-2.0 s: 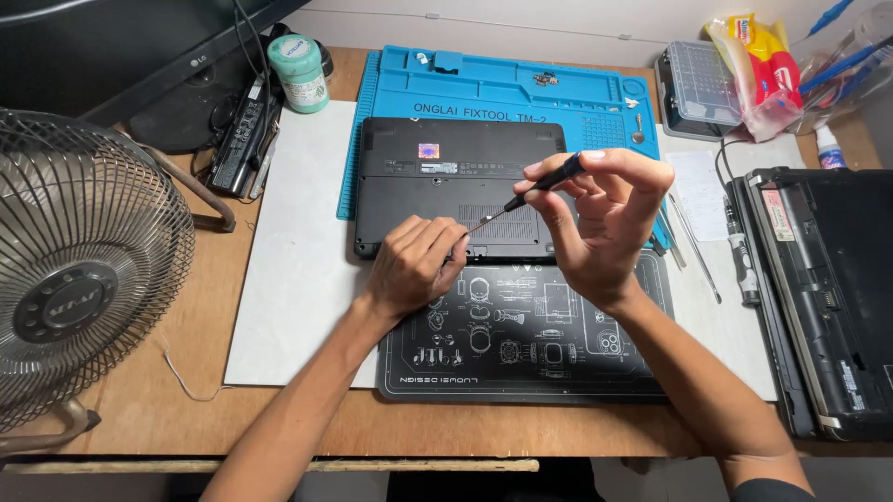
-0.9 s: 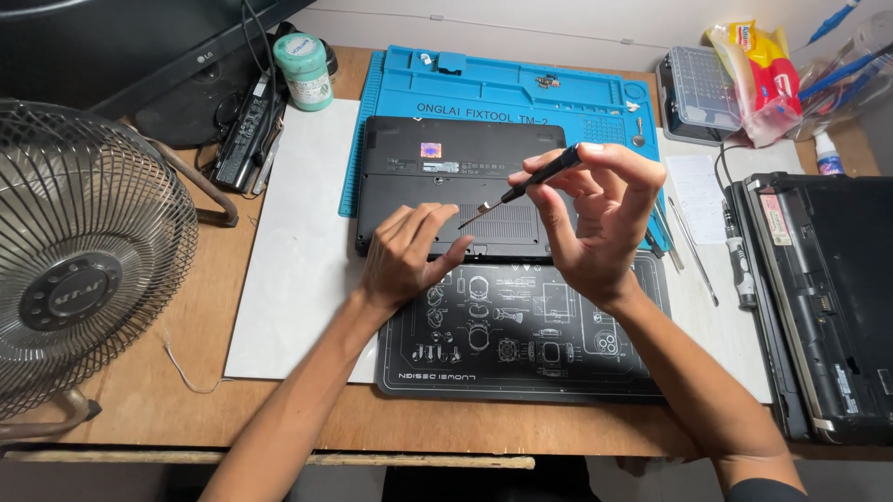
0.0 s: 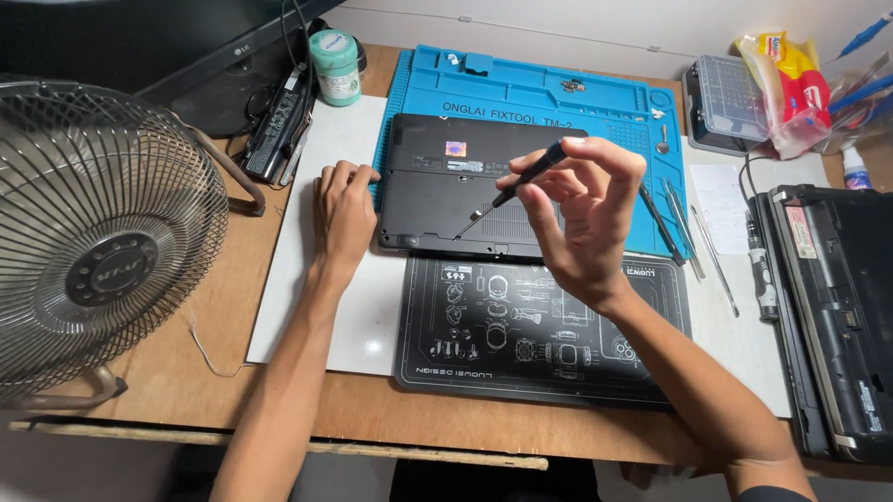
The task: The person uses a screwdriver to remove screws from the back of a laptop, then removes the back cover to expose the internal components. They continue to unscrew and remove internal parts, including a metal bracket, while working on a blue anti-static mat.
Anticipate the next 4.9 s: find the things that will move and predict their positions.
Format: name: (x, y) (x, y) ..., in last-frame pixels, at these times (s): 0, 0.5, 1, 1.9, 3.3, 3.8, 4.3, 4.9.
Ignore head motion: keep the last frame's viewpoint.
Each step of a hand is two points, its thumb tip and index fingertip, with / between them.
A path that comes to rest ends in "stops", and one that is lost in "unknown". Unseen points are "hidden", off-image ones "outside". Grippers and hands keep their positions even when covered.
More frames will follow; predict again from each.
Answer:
black precision screwdriver: (513, 188) (433, 164) (400, 173) (381, 183) (383, 184) (395, 175) (513, 279) (504, 282)
black laptop with hologram sticker: (481, 187) (481, 187) (481, 187) (481, 187) (481, 187) (481, 187) (481, 187) (502, 184)
left hand: (360, 186)/(375, 182) (362, 189)/(374, 181) (364, 186)/(375, 177) (366, 187)/(377, 181) (364, 188)/(376, 187) (364, 185)/(377, 183) (391, 176)/(384, 181) (399, 190)/(389, 177)
right hand: (526, 187)/(574, 135) (440, 159)/(462, 96) (400, 176)/(411, 131) (385, 188)/(388, 161) (388, 192)/(391, 163) (392, 191)/(390, 147) (532, 290)/(527, 275) (545, 277)/(541, 266)

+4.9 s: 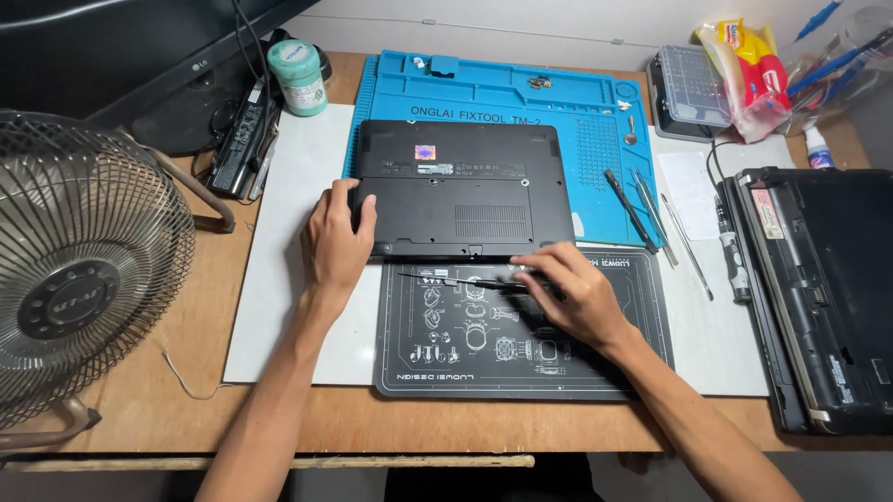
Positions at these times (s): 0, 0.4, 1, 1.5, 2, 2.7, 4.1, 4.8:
black laptop with hologram sticker: (460, 188) (469, 188) (473, 193) (479, 197) (481, 203) (500, 204) (490, 202) (458, 189)
left hand: (368, 198)/(357, 185) (382, 203)/(354, 197) (368, 202)/(352, 202) (381, 206)/(378, 214) (374, 209)/(362, 198) (432, 227)/(389, 195) (425, 220)/(392, 196) (823, 193)/(781, 167)
right hand: (519, 276)/(515, 264) (549, 242)/(574, 211) (563, 233)/(577, 212) (584, 220)/(585, 206) (584, 229)/(596, 218) (595, 233)/(611, 237) (591, 233)/(611, 233) outside

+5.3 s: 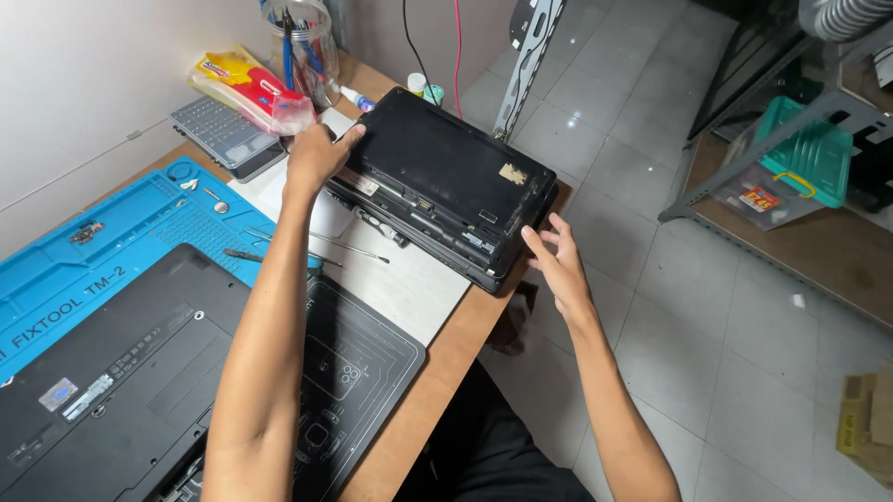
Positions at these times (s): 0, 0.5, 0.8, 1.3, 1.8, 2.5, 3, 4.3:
black laptop with hologram sticker: (119, 388) (119, 388) (119, 388) (119, 388) (119, 388) (119, 388) (119, 388) (237, 400)
black laptop with open battery bay: (446, 176) (447, 173) (448, 169) (455, 170) (410, 212) (122, 365) (110, 368) (100, 376)
large black laptop with white labels: (419, 240) (419, 240) (424, 237) (437, 234) (410, 309) (230, 419) (220, 418) (200, 425)
left hand: (367, 127)/(335, 142) (370, 127)/(338, 143) (372, 126)/(335, 140) (380, 130)/(351, 146) (300, 203)/(266, 221) outside outside outside
right hand: (522, 224)/(552, 216) (533, 212)/(548, 230) (524, 197)/(517, 217) (528, 186)/(526, 197) (512, 218)/(502, 223) (226, 264)/(238, 263) (208, 268)/(226, 275) (209, 256)/(253, 255)

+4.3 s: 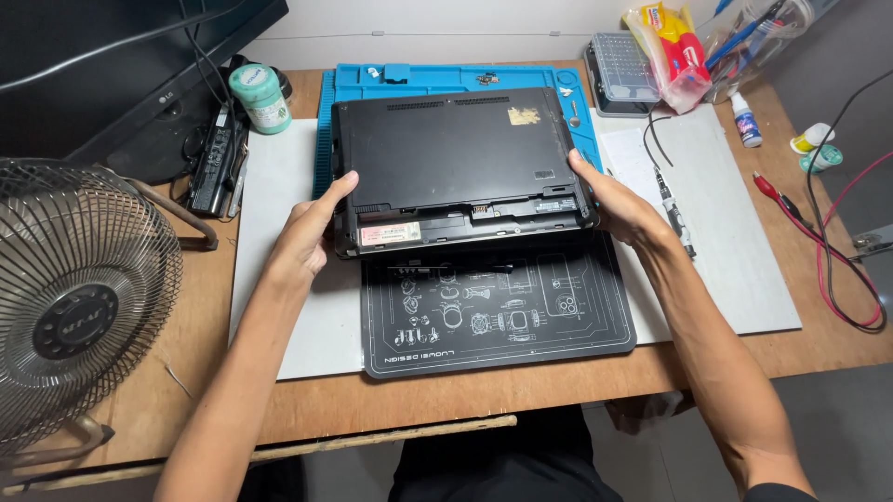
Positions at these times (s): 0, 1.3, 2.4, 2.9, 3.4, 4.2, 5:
black laptop with hologram sticker: (467, 251) (565, 298) (705, 328) (712, 302) (704, 288) (706, 285) (720, 291)
black laptop with open battery bay: (458, 167) (614, 205) (784, 274) (792, 250) (790, 250) (799, 249) (809, 249)
large black laptop with white labels: (467, 244) (592, 302) (736, 339) (733, 298) (723, 281) (727, 276) (759, 250)
left hand: (371, 169)/(364, 198) (507, 163)/(504, 173) (709, 187)/(679, 195) (749, 155)/(719, 159) (760, 152)/(736, 150) (774, 148)/(746, 144) (776, 157)/(722, 158)
right hand: (573, 147)/(573, 170) (743, 251)/(698, 252) outside/(860, 361) outside/(852, 335) (876, 330)/(814, 334) (862, 329)/(789, 350) (844, 330)/(858, 369)

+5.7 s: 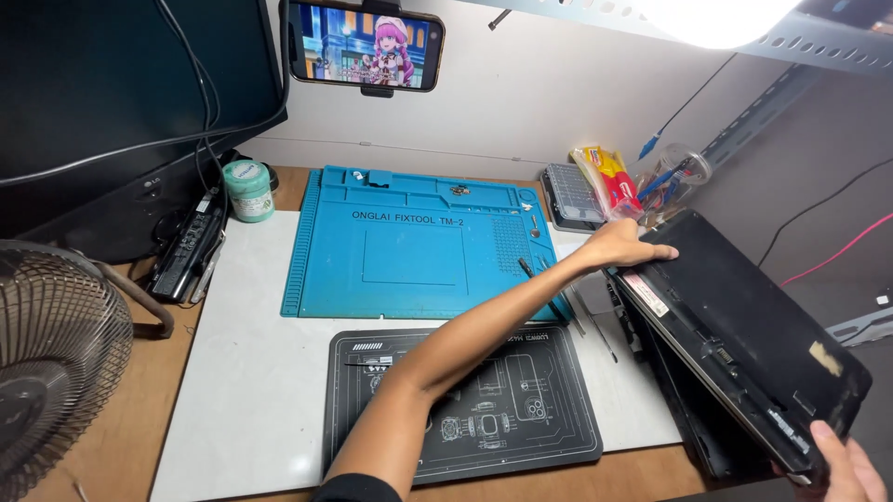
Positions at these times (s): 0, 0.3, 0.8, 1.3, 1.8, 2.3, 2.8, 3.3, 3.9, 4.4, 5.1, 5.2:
black laptop with open battery bay: (739, 335) (665, 304) (472, 279) (429, 280) (422, 289) stops
left hand: (679, 251)/(635, 253) (588, 241)/(542, 238) (383, 258)/(359, 271) (351, 282)/(324, 285) (345, 284)/(313, 284) (342, 280)/(310, 268) (344, 286)/(320, 273) (337, 282)/(317, 270) (336, 285)/(314, 268) (362, 386)/(360, 330) (344, 377)/(347, 332) (344, 376)/(348, 331)
right hand: (817, 423)/(804, 414) (762, 384)/(779, 368) (566, 303)/(562, 274) (509, 278)/(521, 268) (499, 291)/(517, 278) (501, 289)/(518, 276) (502, 288)/(518, 276) (503, 288)/(519, 275) (505, 286)/(518, 275) (507, 284)/(518, 276) (505, 287)/(517, 274) (499, 286)/(519, 263)

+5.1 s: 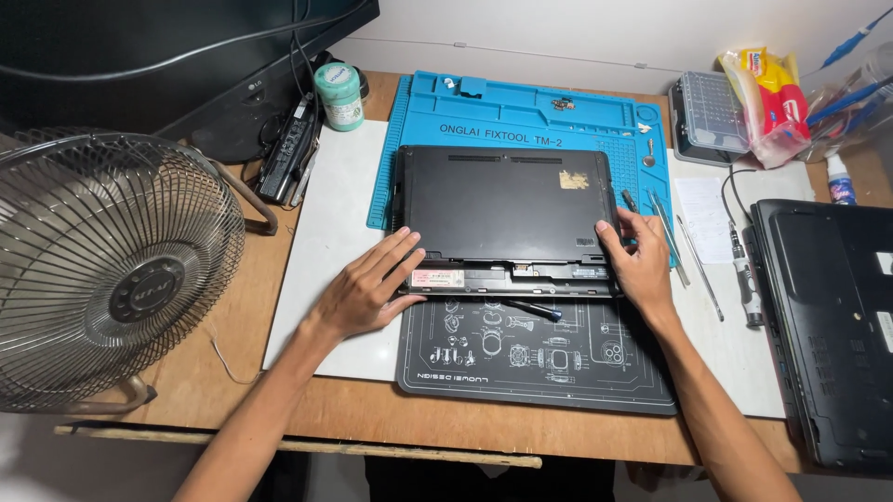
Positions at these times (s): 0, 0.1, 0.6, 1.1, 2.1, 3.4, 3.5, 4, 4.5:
left hand: (422, 298)/(428, 255) (423, 297)/(429, 255) (421, 302)/(420, 249) (421, 303)/(419, 249) (422, 299)/(422, 255) (417, 298)/(408, 249) stops
right hand: (602, 225)/(618, 212) (595, 224)/(623, 199) outside (443, 44)/outside (603, 214)/(624, 202) (424, 301)/(412, 260) (421, 299)/(411, 260) (421, 298)/(411, 258) (419, 296)/(417, 265)

